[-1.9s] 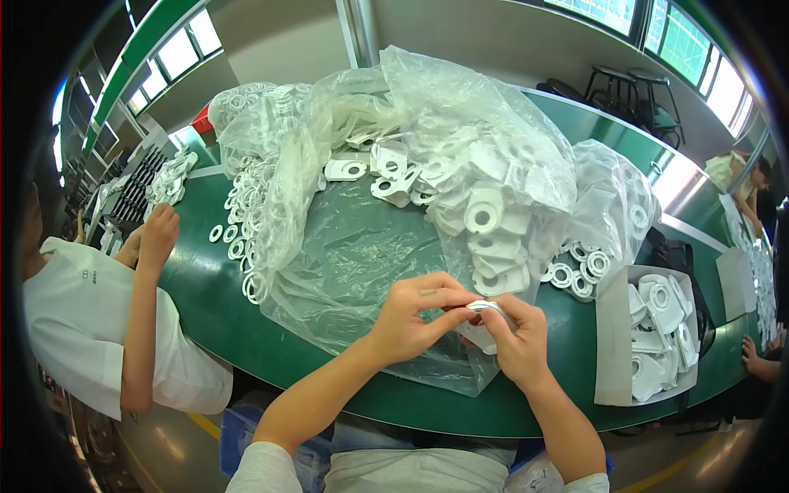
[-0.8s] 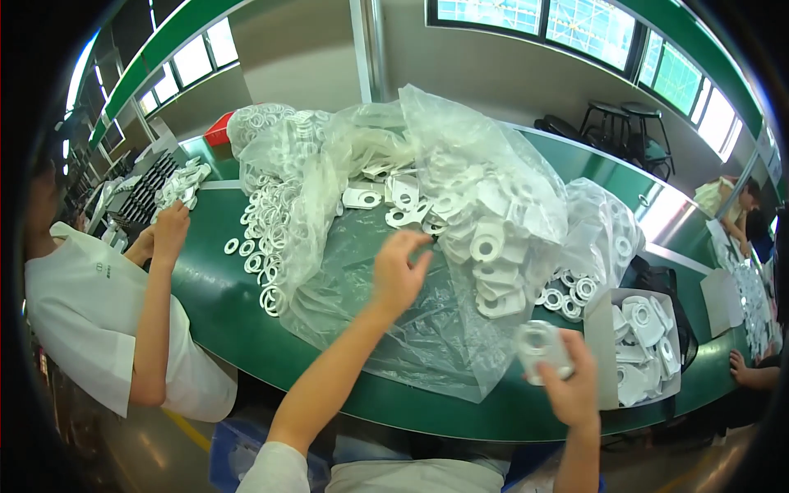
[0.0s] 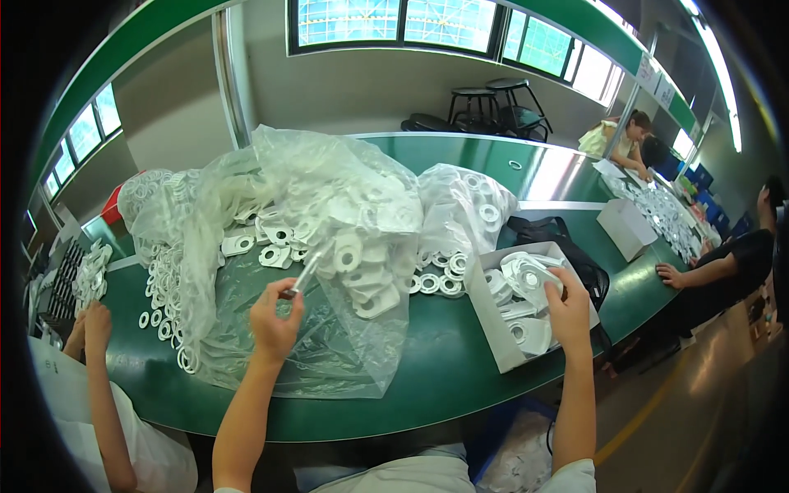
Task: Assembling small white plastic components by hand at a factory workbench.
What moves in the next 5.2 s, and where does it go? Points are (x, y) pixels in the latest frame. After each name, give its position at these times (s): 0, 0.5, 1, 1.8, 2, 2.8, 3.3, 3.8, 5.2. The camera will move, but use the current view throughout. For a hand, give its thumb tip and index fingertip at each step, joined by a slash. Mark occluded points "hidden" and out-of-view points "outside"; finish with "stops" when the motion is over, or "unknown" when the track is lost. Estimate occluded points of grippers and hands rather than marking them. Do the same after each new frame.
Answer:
white plastic plate with round hole: (304, 274) (316, 280) (348, 300) (350, 315) (351, 321) (369, 323) (355, 344) (344, 354) (344, 340)
thin white plastic ring: hidden hidden hidden hidden hidden hidden (188, 365) (286, 379) (341, 329)
white plastic round insert: hidden hidden (430, 283) (358, 306) (358, 311) (371, 310) (353, 331) (339, 343) hidden
left hand: (297, 295)/(292, 284) (307, 301)/(302, 289) (320, 306)/(326, 297) (337, 312)/(338, 309) (342, 323)/(344, 311) (325, 367)/(326, 352) (198, 377)/(192, 372) (289, 399)/(285, 392) (334, 362)/(330, 333)
right hand: (551, 285)/(551, 275) (536, 272)/(537, 258) (434, 294)/(437, 287) (375, 301)/(363, 302) (368, 315)/(362, 306) (378, 310)/(365, 308) (359, 330)/(345, 330) (351, 363)/(337, 341) (349, 344)/(340, 326)

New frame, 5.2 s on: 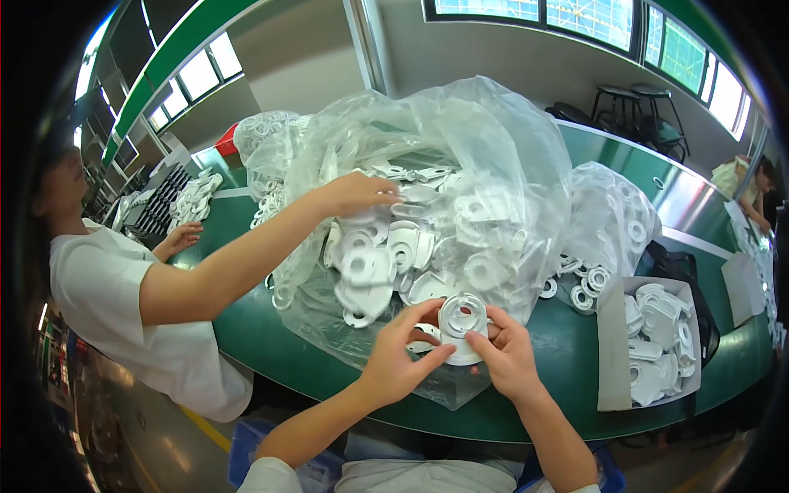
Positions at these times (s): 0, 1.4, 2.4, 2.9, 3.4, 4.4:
white plastic plate with round hole: (464, 328) (475, 332) (481, 344) (692, 323) (686, 340) (685, 346)
white plastic plate with round hole: hidden (368, 339) (368, 339) (371, 340) (363, 328) (475, 333)
thin white plastic ring: (464, 316) (471, 322) (476, 333) hidden hidden hidden
left hand: (445, 349)/(452, 318) (452, 318)/(460, 315) (472, 335)/(475, 315) (368, 346)/(353, 325) (338, 338)/(349, 332) (464, 327)/(474, 296)
right hand: (467, 334)/(462, 312) (478, 328)/(471, 316) (493, 317)/(482, 333) (697, 313)/(689, 313) (696, 324)/(696, 319) (587, 315)/(592, 310)

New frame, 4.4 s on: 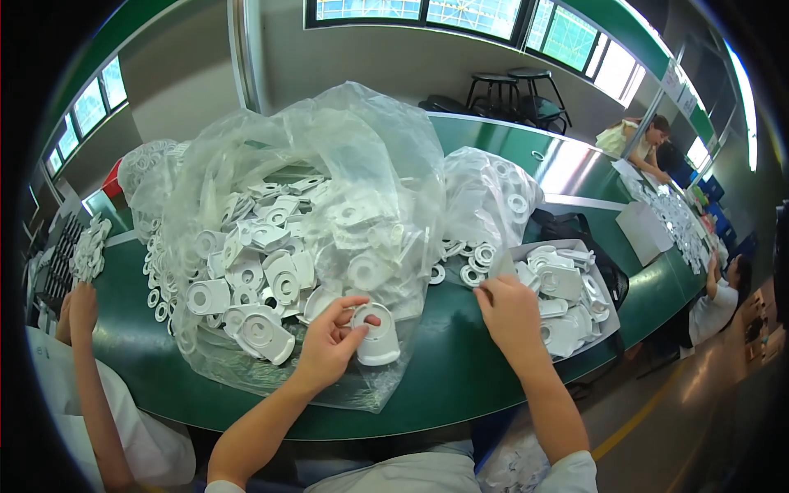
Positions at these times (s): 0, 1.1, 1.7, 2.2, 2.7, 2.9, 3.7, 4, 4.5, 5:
white plastic plate with round hole: (375, 334) (371, 330) (356, 341) (354, 350) (357, 347) (357, 344) (357, 335) (357, 334) (358, 340) (357, 343)
thin white plastic ring: hidden hidden (185, 342) (185, 348) (341, 307) (332, 308) (351, 325) (353, 323) (354, 329) (352, 332)
left hand: (363, 330)/(365, 299) (361, 315)/(368, 295) (182, 356)/(179, 347) (195, 367)/(189, 361) (331, 328)/(334, 316) (323, 331)/(328, 318) (341, 351)/(348, 338) (326, 330)/(330, 322) (331, 328)/(336, 317) (335, 333)/(343, 327)
right hand: (483, 291)/(487, 286) (381, 327)/(376, 300) (358, 333)/(350, 331) (354, 344)/(341, 335) (363, 330)/(342, 329) (362, 332)/(341, 327) (359, 335)/(346, 318) (362, 336)/(346, 314) (360, 344)/(347, 318) (360, 344)/(348, 325)

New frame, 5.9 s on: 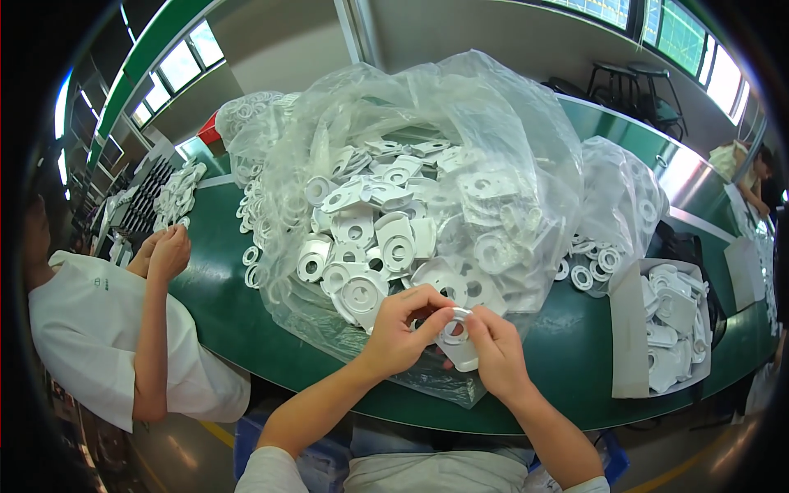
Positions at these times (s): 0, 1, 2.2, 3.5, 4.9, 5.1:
white plastic plate with round hole: (459, 340) (694, 333) hidden hidden hidden hidden
white plastic plate with round hole: (362, 301) (370, 302) (435, 294) (459, 336) (469, 309) (470, 311)
thin white plastic ring: hidden hidden hidden (276, 292) (461, 294) (463, 297)
left hand: (451, 325)/(454, 311) (365, 305)/(364, 272) (423, 266)/(427, 261) (294, 315)/(295, 309) (437, 282)/(445, 277) (441, 288)/(449, 282)
right hand: (469, 317)/(452, 327) (685, 334)/(689, 317) (561, 289)/(573, 264) (455, 339)/(442, 319) (491, 288)/(456, 285) (473, 309)/(456, 287)

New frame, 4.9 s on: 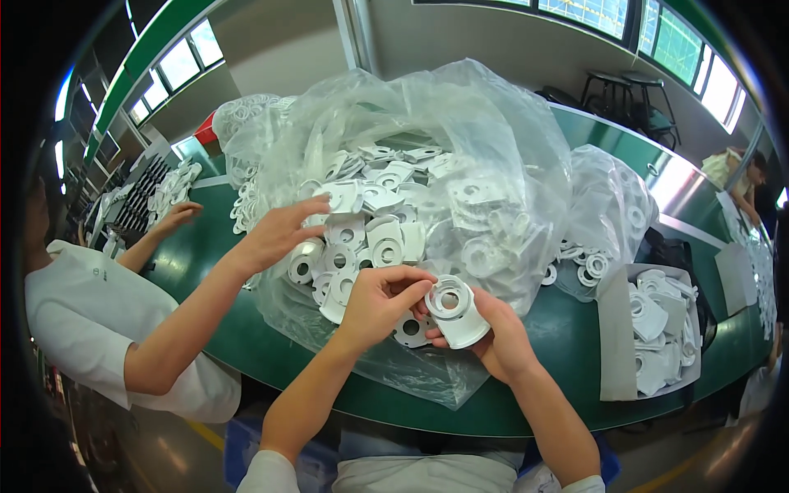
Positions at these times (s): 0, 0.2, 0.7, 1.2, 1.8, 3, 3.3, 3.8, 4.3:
white plastic plate with round hole: (456, 312) (458, 314) (464, 313) (464, 314) (462, 316) (451, 332) (462, 327) (435, 329) (643, 346)
thin white plastic ring: (449, 297) (450, 300) (456, 301) (456, 301) (456, 303) (447, 321) (456, 317) (427, 322) hidden
left hand: (426, 285)/(434, 280) (430, 291)/(437, 286) (427, 293)/(434, 282) (433, 303)/(440, 286) (435, 308)/(441, 294) (442, 315)/(441, 303) (440, 319)/(447, 299) (438, 325)/(431, 307) (418, 305)/(425, 299)
right hand: (478, 291)/(444, 289) (460, 312)/(444, 291) (462, 317)/(451, 289) (462, 320)/(451, 290) (452, 327)/(450, 295) (457, 311)/(447, 326) (480, 297)/(454, 317) (455, 301)/(431, 316) (646, 332)/(640, 320)

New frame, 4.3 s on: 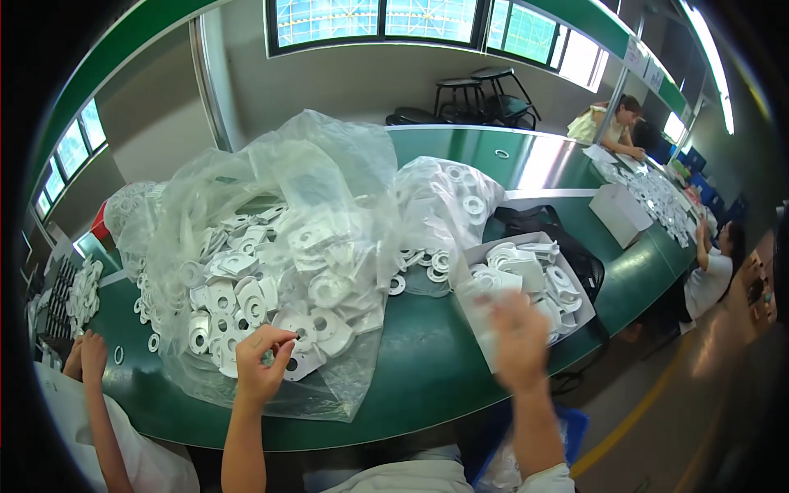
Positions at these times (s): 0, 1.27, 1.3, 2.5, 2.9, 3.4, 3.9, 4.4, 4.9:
white plastic plate with round hole: (499, 314) (523, 297) (520, 301) (523, 246) hidden hidden hidden hidden hidden
white plastic plate with round hole: (302, 360) (302, 360) (302, 360) (302, 360) (302, 360) (297, 363) (260, 323) (308, 349) (309, 347)
left hand: (290, 344)/(293, 338) (298, 345)/(302, 341) (298, 346)/(301, 341) (296, 344)/(298, 340) (302, 345)/(301, 337) (307, 379)/(292, 352) (266, 335)/(269, 327) (301, 338)/(320, 331) (309, 351)/(316, 340)
right hand: (495, 302)/(487, 294) (539, 283)/(533, 283) (533, 287)/(529, 287) (523, 243)/(522, 254) (509, 244)/(504, 232) (423, 257)/(419, 254) (409, 289)/(410, 280) (329, 332)/(323, 332) (325, 345)/(320, 318)

